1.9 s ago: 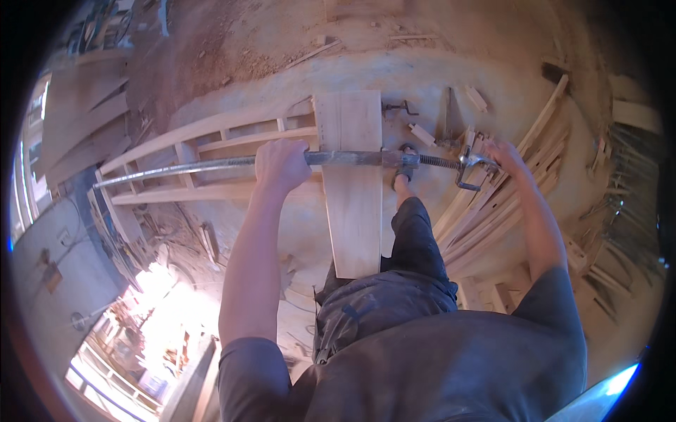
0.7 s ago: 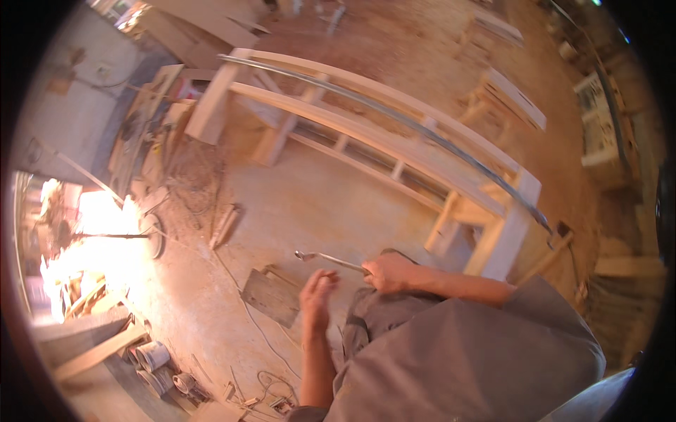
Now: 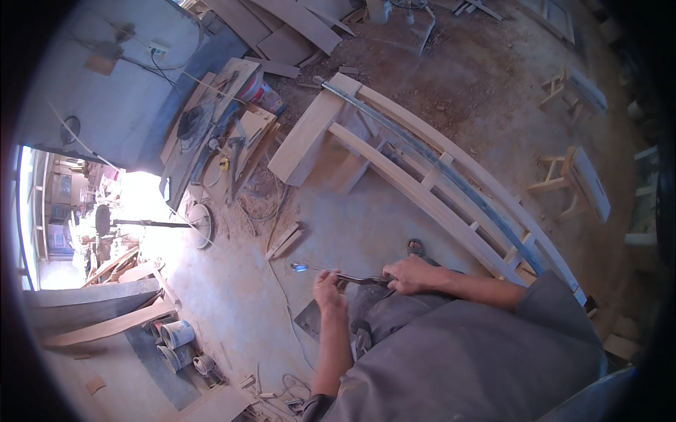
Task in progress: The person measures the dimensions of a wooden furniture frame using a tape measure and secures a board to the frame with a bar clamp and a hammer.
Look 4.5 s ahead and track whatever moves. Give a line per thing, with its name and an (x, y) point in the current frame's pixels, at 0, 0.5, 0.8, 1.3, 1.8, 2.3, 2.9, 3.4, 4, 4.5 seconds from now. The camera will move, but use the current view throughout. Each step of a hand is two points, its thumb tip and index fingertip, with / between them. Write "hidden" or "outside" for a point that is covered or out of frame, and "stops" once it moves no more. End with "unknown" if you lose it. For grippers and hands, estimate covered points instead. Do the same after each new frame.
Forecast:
yellow tape measure: (224, 164) (224, 164) (224, 164) (219, 168) (327, 225) (367, 226) (396, 180) (464, 224) (515, 299) (521, 299)
metal socket wrench: (330, 273) (227, 201) (223, 180) (217, 173) (217, 173) (217, 173) hidden hidden hidden hidden
left hand: (333, 274)/(326, 270) (232, 209)/(233, 206) (222, 187)/(219, 184) (224, 173)/(223, 166) (331, 236)/(338, 217) (365, 227)/(373, 216) (412, 166)/(423, 163) (459, 230)/(453, 224) (510, 304)/(505, 298) (517, 303)/(513, 295)
right hand: (391, 288)/(389, 277) (362, 224)/(364, 218) (320, 210)/(324, 206) (307, 212)/(313, 209) (328, 220)/(335, 212) (362, 234)/(364, 227) (401, 185)/(401, 181) (488, 322)/(488, 320) (502, 375)/(503, 375) (511, 371)/(511, 370)

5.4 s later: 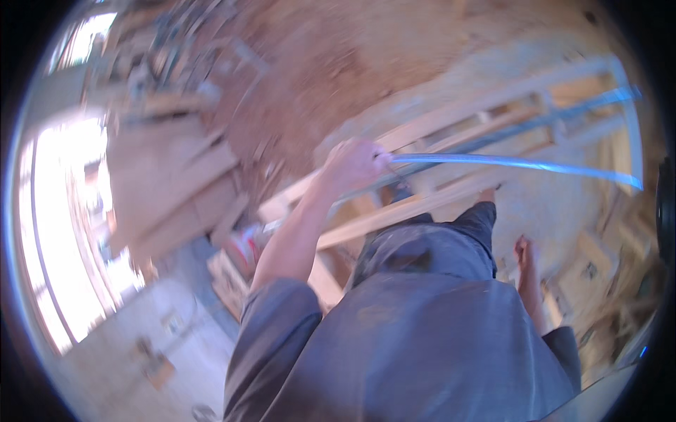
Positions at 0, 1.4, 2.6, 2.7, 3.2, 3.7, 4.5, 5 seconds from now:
yellow tape measure: (375, 157) (260, 205) (260, 210) (277, 223) (368, 221) (462, 231) (431, 234) (471, 201)
left hand: (387, 161)/(379, 165) (264, 208)/(263, 210) (263, 211)/(264, 216) (275, 222)/(279, 225) (363, 218)/(375, 229) (345, 301)/(348, 293) (335, 298)/(337, 294) (336, 298)/(334, 295)
right hand: (521, 235)/(519, 235) (476, 247)/(480, 242) (511, 190)/(506, 182) (531, 184)/(522, 176) (375, 186)/(374, 191) (445, 227)/(453, 230) (456, 196)/(461, 196) (490, 169)/(495, 167)

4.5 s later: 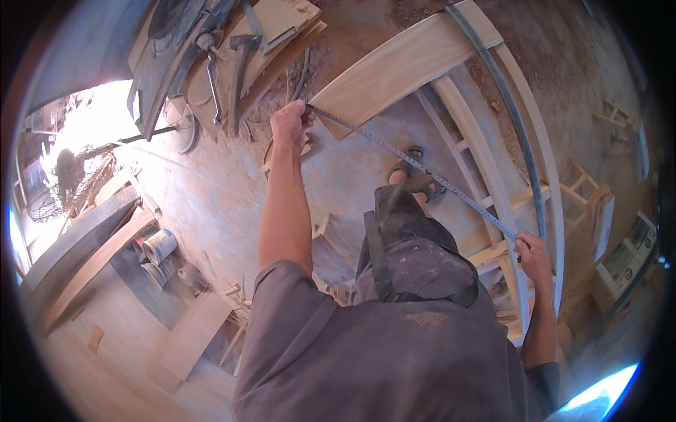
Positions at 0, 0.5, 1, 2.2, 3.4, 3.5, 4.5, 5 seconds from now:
yellow tape measure: (522, 249) (537, 269) (535, 308) (551, 326) (547, 329) (547, 329) (547, 328) (535, 332)
left hand: (301, 103)/(307, 103) (295, 102)/(292, 96) (352, 205)/(347, 197) (455, 300)/(442, 297) (460, 307)/(457, 299) (463, 311)/(461, 299) (461, 315)/(462, 301) (483, 310)/(478, 293)
right hand: (519, 243)/(518, 246) (532, 262)/(530, 263) (534, 310)/(532, 308) (550, 327)/(549, 326) (549, 326)/(547, 323) (549, 326)/(547, 323) (548, 324)/(547, 323) (535, 334)/(533, 332)

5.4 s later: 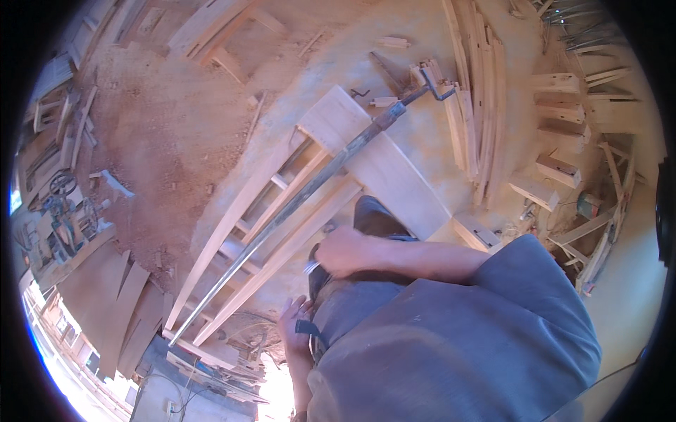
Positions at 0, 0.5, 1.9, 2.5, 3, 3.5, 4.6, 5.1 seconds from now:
yellow tape measure: (322, 258) (361, 260) (313, 269) (216, 327) (183, 346) (163, 337) (162, 330) (162, 330)
left hand: (296, 304)/(293, 298) (349, 275)/(355, 264) (321, 274)/(319, 272) (221, 324)/(220, 319) (185, 347)/(186, 343) (163, 336)/(165, 333) (164, 331)/(166, 328) (163, 330)/(165, 327)
right hand: (337, 267)/(339, 262) (359, 259)/(361, 255) (447, 200)/(445, 196) (358, 275)/(355, 274) (310, 273)/(311, 266) (312, 330)/(314, 324) (267, 346)/(270, 340) (263, 344)/(267, 338)

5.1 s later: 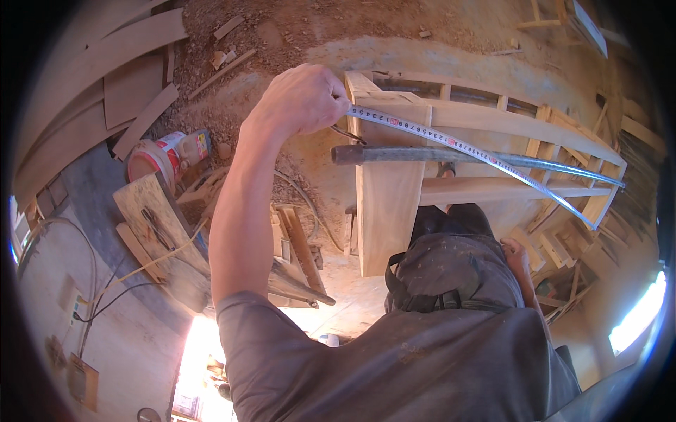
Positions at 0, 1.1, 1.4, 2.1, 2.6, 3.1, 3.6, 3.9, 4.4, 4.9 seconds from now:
yellow tape measure: (335, 100) (362, 247) (306, 275) (249, 258) stops
wooden-handled hatchet hammer: (293, 286) (293, 286) (293, 286) (293, 286) (284, 300) (352, 131) (340, 67) (295, 73) (360, 87) (357, 50)
left hand: (336, 103)/(335, 102) (376, 238)/(363, 229) (309, 264)/(294, 260) (283, 266)/(268, 274) (285, 284)/(289, 285) (400, 213)/(370, 197) (382, 190)/(364, 190) (388, 192)/(368, 189) (387, 194)/(367, 189) (381, 199)/(366, 197)
right hand: (504, 247)/(503, 241) (439, 217)/(420, 204) (402, 220)/(392, 210) (417, 229)/(412, 217) (415, 248)/(401, 235) (433, 175)/(426, 141) (384, 52)/(376, 43) (309, 55)/(308, 50) (380, 73)/(368, 68) (393, 54)/(391, 47)

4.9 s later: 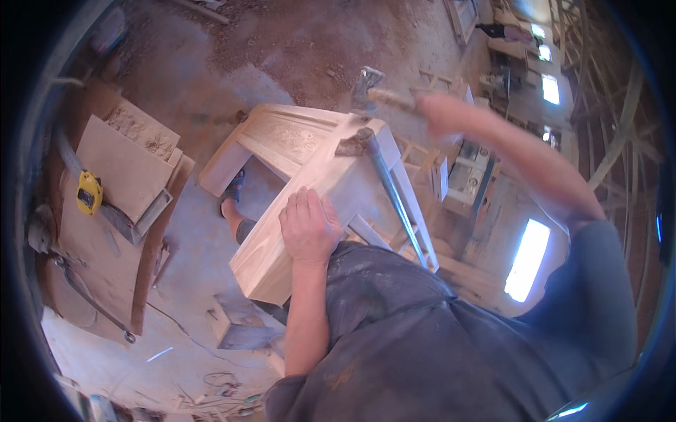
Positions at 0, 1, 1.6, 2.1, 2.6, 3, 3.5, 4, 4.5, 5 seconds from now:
yellow tape measure: (89, 194) (89, 194) (89, 194) (91, 192) (215, 188) (415, 300) (402, 293) (427, 254) (425, 257) (411, 298)
wooden-handled hatchet hammer: (384, 96) (398, 265) (135, 272) (167, 298) (167, 298) (167, 298) (167, 298) hidden hidden hidden
left hand: (327, 202)/(313, 193) (328, 265)/(312, 246) (128, 247)/(128, 246) (89, 203)/(72, 179) (184, 170)/(166, 144) (390, 298)/(401, 287) (381, 264)/(381, 251) (357, 97)/(350, 78) (354, 97)/(346, 86) (368, 113)/(367, 93)
right hand: (431, 117)/(428, 113) (352, 291)/(346, 262) (360, 292)/(356, 280) (355, 289)/(352, 277) (360, 301)/(356, 288) (398, 289)/(389, 272) (375, 290)/(374, 282) (403, 251)/(398, 249) (405, 253)/(401, 253) (403, 295)/(401, 296)

